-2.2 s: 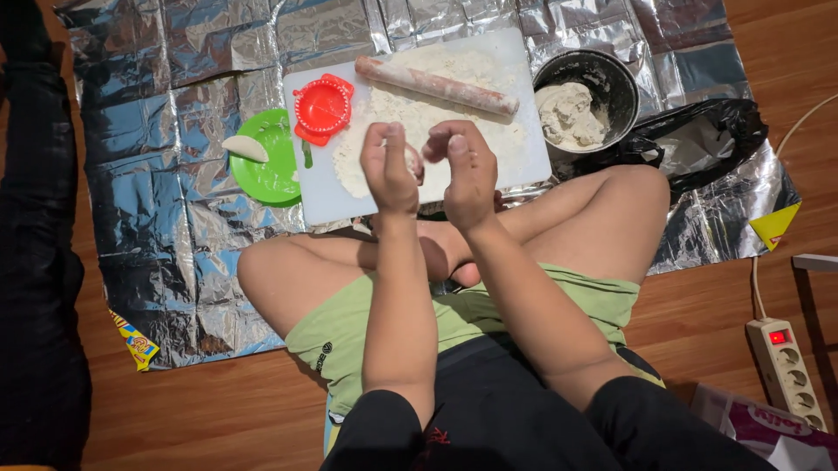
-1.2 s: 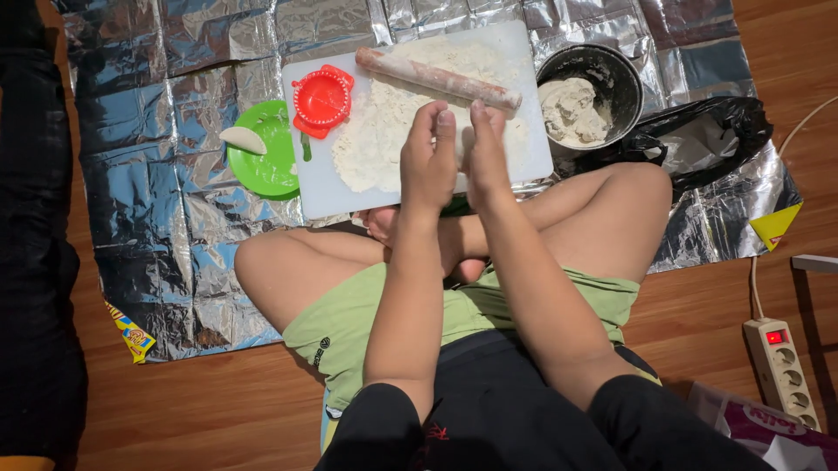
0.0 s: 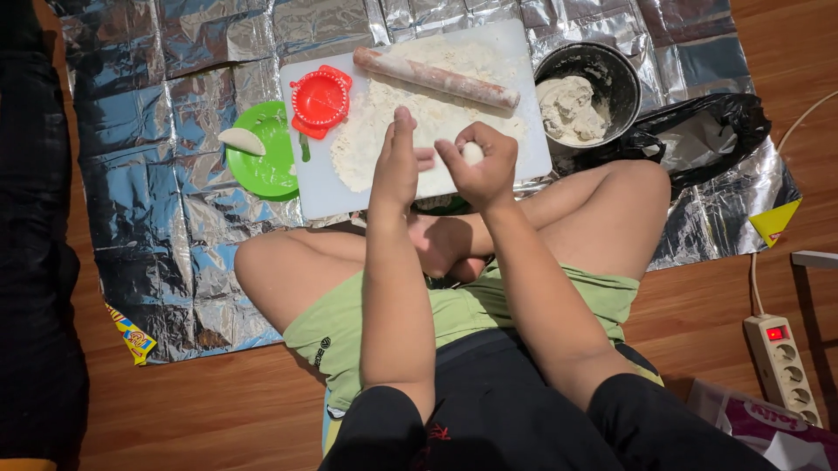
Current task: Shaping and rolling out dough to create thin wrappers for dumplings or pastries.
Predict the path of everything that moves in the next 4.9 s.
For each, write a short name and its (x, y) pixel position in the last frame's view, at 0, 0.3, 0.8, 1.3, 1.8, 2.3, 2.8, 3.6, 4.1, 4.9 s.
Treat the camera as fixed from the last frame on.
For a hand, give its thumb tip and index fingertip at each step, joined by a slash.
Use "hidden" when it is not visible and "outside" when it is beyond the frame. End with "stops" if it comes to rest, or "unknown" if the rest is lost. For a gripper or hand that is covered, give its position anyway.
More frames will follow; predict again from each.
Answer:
small piece of white dough: (471, 154) (458, 153) (403, 165) (469, 148) (446, 145) (408, 160) (445, 165) (444, 152) (416, 158) (448, 142)
left hand: (401, 106)/(414, 116) (427, 107)/(417, 97) (391, 117)/(377, 120) (448, 118)/(438, 101) (425, 113)/(420, 109) (366, 120)/(398, 125) (374, 108)/(402, 116) (416, 113)/(434, 107) (369, 118)/(412, 131) (417, 106)/(419, 99)
right hand: (437, 137)/(458, 150) (484, 109)/(465, 125) (463, 129)/(426, 125) (447, 126)/(456, 140) (467, 112)/(443, 125) (453, 117)/(439, 125) (444, 162)/(432, 145) (464, 116)/(454, 110) (463, 146)/(430, 118) (469, 108)/(457, 111)

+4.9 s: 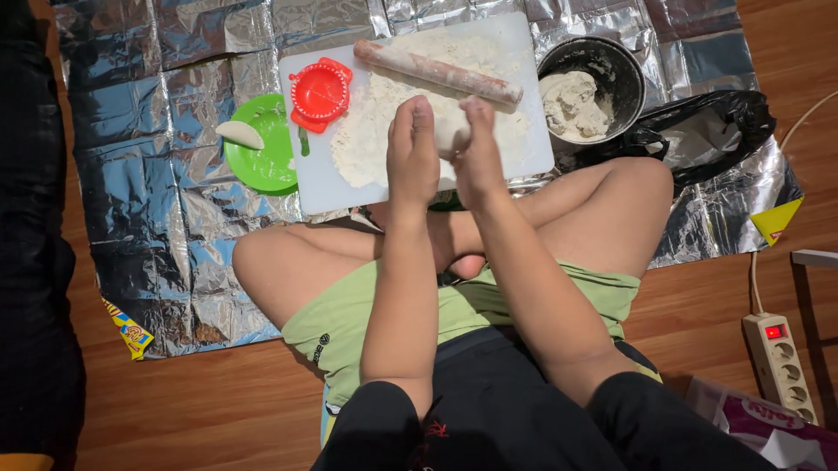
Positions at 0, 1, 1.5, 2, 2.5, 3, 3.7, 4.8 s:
small piece of white dough: (449, 137) (471, 140) (448, 143) (415, 158) (476, 150) (447, 149) hidden (392, 151)
left hand: (419, 101)/(421, 93) (402, 101)/(438, 109) (429, 109)/(429, 100) (379, 115)/(411, 130) (417, 106)/(437, 122) (431, 109)/(429, 102) (409, 106)/(414, 113) (377, 114)/(380, 127)
right hand: (471, 103)/(459, 105) (443, 120)/(459, 134) (466, 104)/(453, 109) (455, 126)/(437, 116) (453, 128)/(460, 155) (464, 111)/(434, 113) (434, 142)/(409, 133) (446, 117)/(425, 119)

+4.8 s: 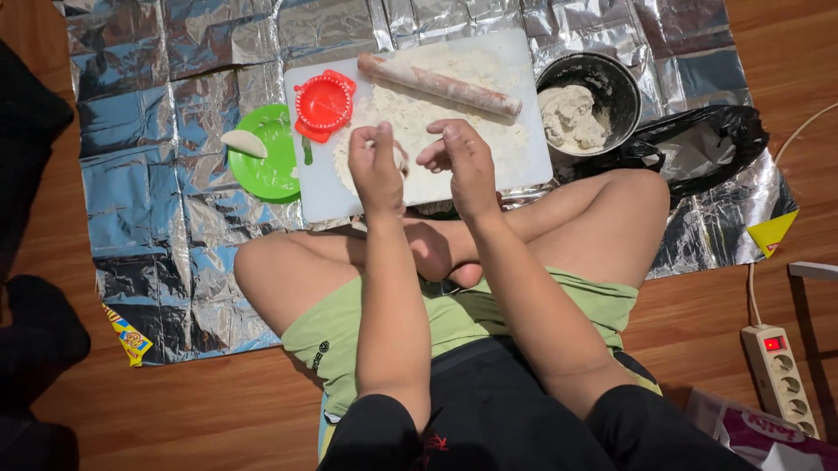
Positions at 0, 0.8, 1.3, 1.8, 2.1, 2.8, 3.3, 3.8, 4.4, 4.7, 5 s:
small piece of white dough: (397, 158) (490, 147) (485, 150) (479, 153) (475, 155) (450, 157) (431, 158) (474, 157) (433, 162) (413, 164) (462, 160)
left hand: (382, 123)/(385, 136) (429, 123)/(436, 128) (371, 128)/(377, 137) (419, 122)/(421, 125) (423, 122)/(442, 124) (411, 128)/(402, 120) (405, 111)/(424, 131) (415, 121)/(423, 136) (363, 130)/(375, 137) (389, 125)/(405, 135) (419, 119)/(425, 114)
right hand: (450, 127)/(429, 128) (458, 133)/(477, 144) (444, 132)/(419, 119) (456, 144)/(422, 135) (451, 138)/(463, 151) (450, 132)/(438, 119) (451, 148)/(429, 121) (443, 146)/(463, 156) (446, 133)/(413, 124) (459, 144)/(433, 129) (441, 144)/(447, 148)

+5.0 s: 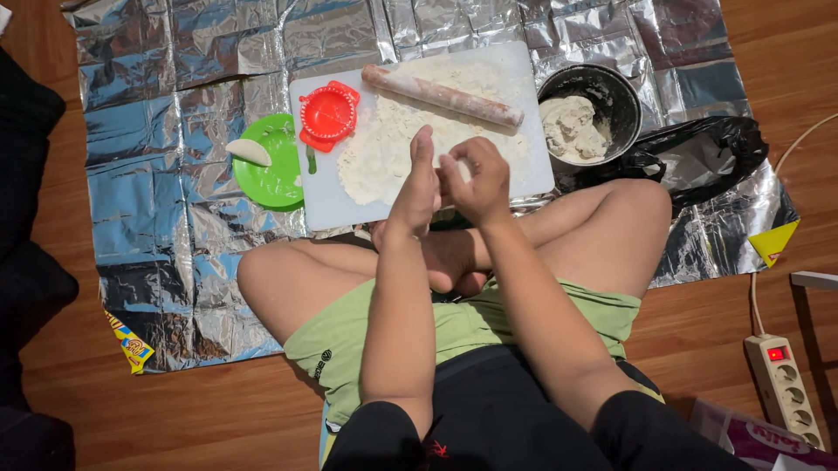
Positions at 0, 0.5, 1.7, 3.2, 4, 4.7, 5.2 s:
small piece of white dough: (465, 170) (454, 161) (464, 142) (423, 152) (406, 155) (439, 158) (432, 158)
left hand: (423, 131)/(428, 125) (436, 138)/(421, 124) (331, 141)/(347, 135) (340, 151)/(345, 150) (350, 147)/(355, 148) (366, 155)/(369, 154) (373, 156)/(376, 156)
right hand: (444, 155)/(450, 159) (476, 133)/(458, 145) (438, 145)/(462, 150) (439, 182)/(431, 165) (413, 174)/(424, 162) (448, 177)/(453, 151) (445, 175)/(432, 155)

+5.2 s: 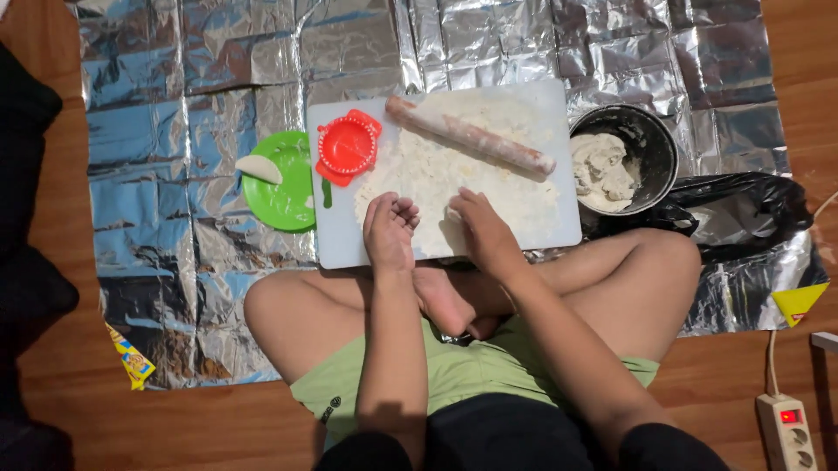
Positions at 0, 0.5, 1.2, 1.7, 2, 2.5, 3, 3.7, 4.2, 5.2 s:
floury wooden rolling pin: (470, 136) (469, 136) (464, 196) (467, 203) (464, 218) (461, 211) (458, 191) (459, 221) (453, 186) (457, 208)
left hand: (390, 197)/(394, 198) (380, 200)/(385, 201) (428, 171)/(414, 158) (435, 192)/(415, 175) (434, 212)/(415, 193) (432, 198)/(414, 178) (435, 160)/(406, 140) (431, 225)/(410, 198) (428, 159)/(397, 133) (437, 215)/(407, 185)
right hand: (465, 221)/(453, 200) (510, 164)/(508, 142) (520, 214)/(511, 201) (499, 204)/(504, 178) (498, 226)/(502, 196) (505, 217)/(499, 188) (497, 165)/(501, 146) (489, 247)/(502, 212) (479, 157)/(487, 135) (480, 231)/(501, 190)

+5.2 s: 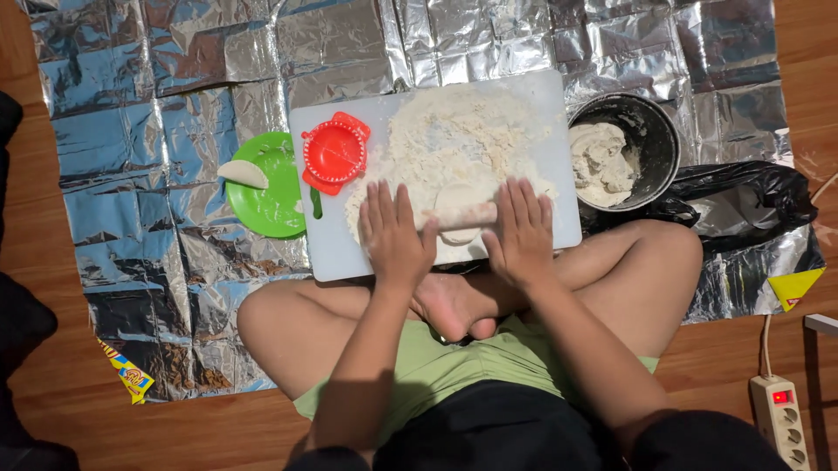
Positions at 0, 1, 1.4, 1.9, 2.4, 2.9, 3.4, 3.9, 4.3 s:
small piece of white dough: (460, 217) (460, 217) (460, 217) (460, 217) (460, 217) (460, 217) (461, 212) (442, 207) (435, 211)
floury wooden rolling pin: (457, 217) (465, 231) (455, 182) (461, 205) (460, 231) (502, 140) (513, 139) (516, 135) (505, 142)
left hand: (435, 218)/(402, 187) (445, 256)/(409, 219) (438, 161)/(404, 126) (443, 212)/(417, 175) (450, 264)/(422, 226) (472, 244)/(462, 218) (447, 199)/(447, 202) (413, 216)/(405, 209) (406, 215)/(401, 204)
right hand: (480, 232)/(501, 187) (490, 270)/(507, 228) (474, 155)/(494, 123) (485, 220)/(507, 174) (507, 249)/(496, 216) (527, 193)/(523, 177) (534, 192)/(528, 179) (535, 191)/(529, 178) (524, 198)/(522, 182)

